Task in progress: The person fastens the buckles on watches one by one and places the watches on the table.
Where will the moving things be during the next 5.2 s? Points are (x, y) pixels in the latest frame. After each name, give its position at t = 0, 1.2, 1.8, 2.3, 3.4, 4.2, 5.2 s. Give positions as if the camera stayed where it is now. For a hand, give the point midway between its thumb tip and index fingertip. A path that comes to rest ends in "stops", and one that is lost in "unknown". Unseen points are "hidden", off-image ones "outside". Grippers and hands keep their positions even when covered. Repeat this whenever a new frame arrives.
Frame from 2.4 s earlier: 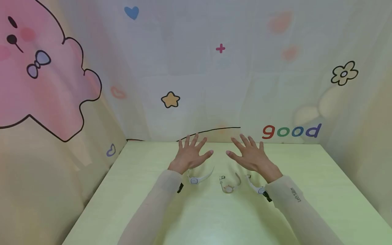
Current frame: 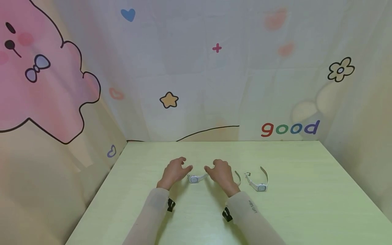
white watch with rectangular face: (194, 179) (195, 180) (194, 181) (197, 178) (204, 168) (209, 163) (217, 162)
left hand: (192, 160) (192, 171) (192, 171) (193, 167) (200, 152) (205, 148) (211, 143)
right hand: (210, 163) (210, 169) (213, 171) (211, 167) (216, 152) (219, 146) (224, 144)

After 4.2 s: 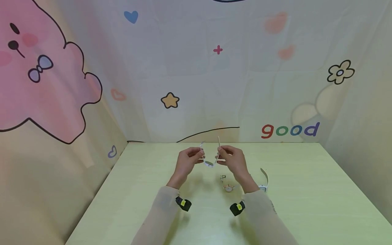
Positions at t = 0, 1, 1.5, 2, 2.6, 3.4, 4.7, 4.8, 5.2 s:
white watch with rectangular face: (209, 164) (217, 163) stops
left hand: (205, 149) (211, 144) (211, 140) (211, 139) (213, 141) (217, 143) (216, 141) (215, 141) (218, 143)

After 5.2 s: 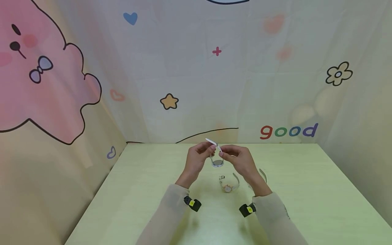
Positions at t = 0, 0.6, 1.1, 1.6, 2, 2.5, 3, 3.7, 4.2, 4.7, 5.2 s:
left hand: (216, 144) (217, 146) (216, 144) (215, 145) (218, 147) (217, 149) stops

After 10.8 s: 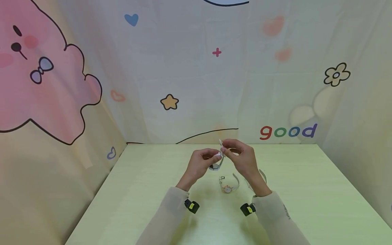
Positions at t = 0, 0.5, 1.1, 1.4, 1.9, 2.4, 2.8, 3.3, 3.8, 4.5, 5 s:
right hand: (223, 144) (224, 144) (226, 147) stops

